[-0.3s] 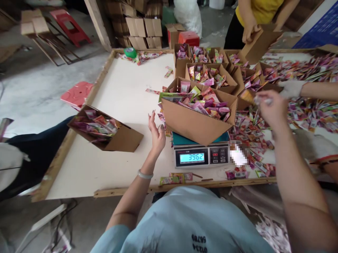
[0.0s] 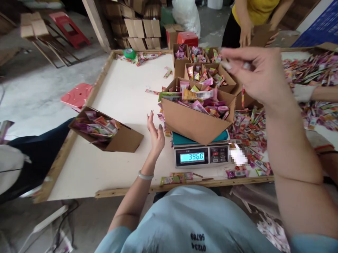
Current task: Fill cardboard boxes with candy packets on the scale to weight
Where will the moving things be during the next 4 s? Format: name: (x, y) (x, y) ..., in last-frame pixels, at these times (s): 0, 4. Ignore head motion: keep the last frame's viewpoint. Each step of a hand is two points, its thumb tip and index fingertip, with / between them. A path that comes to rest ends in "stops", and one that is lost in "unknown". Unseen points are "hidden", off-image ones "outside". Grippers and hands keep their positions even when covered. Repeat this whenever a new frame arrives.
left hand: (159, 126)/(153, 112) (150, 132)/(151, 128)
right hand: (223, 63)/(222, 51) (257, 137)/(253, 141)

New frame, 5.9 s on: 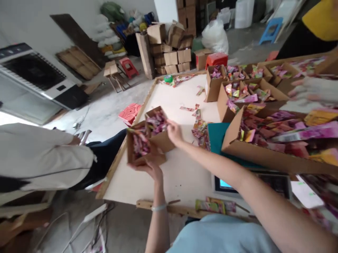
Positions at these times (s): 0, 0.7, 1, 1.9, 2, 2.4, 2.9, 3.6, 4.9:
open cardboard box of candy packets: (144, 146) (136, 141) (148, 158) (148, 158) (148, 158) (148, 158) hidden hidden hidden
open cardboard box of candy packets: (280, 141) (280, 141) (280, 141) (281, 137) (280, 138) (277, 140) (272, 137) (277, 139) (284, 135)
left hand: (145, 161)/(125, 164) (146, 161)/(125, 159) (191, 140)/(179, 128) (246, 113)/(243, 95) (243, 115)/(242, 96) (240, 117)/(242, 114) (236, 95)/(233, 101) (277, 130)/(256, 112) unknown
right hand: (163, 126)/(162, 124) (288, 188)/(286, 199) outside/(336, 133) (259, 124)/(249, 117) (258, 126)/(246, 121) (260, 126)/(253, 126) (265, 121)/(258, 126) (290, 119)/(284, 121) unknown

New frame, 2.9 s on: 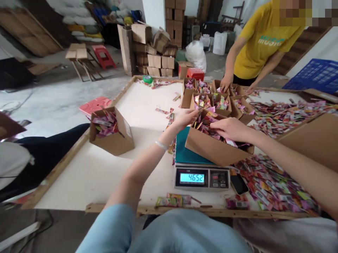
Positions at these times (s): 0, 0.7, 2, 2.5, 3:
handful of candy packets: hidden (228, 131) hidden hidden (275, 128)
left hand: (198, 106)/(196, 110) (218, 135)/(210, 121) unknown
right hand: (216, 129)/(212, 132) (225, 127)/(224, 129) unknown

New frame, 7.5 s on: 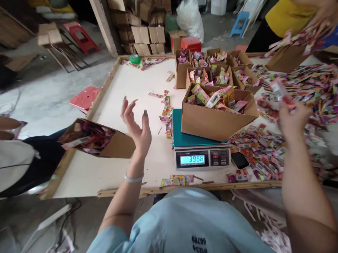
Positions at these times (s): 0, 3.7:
left hand: (145, 115)/(137, 103) (145, 107)/(135, 96)
right hand: (279, 106)/(278, 108) (229, 100)/(235, 92)

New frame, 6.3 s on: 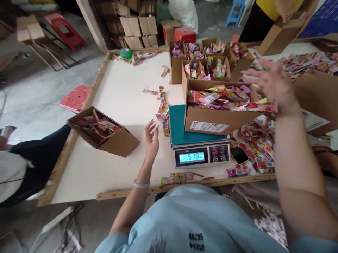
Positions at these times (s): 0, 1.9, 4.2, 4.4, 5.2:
left hand: (157, 128)/(153, 122) (155, 128)/(151, 123) (68, 154)/(47, 147) unknown
right hand: (267, 66)/(251, 65) (280, 46)/(292, 49) (216, 119)/(202, 116) (276, 118)/(268, 124) (230, 128)/(237, 126)

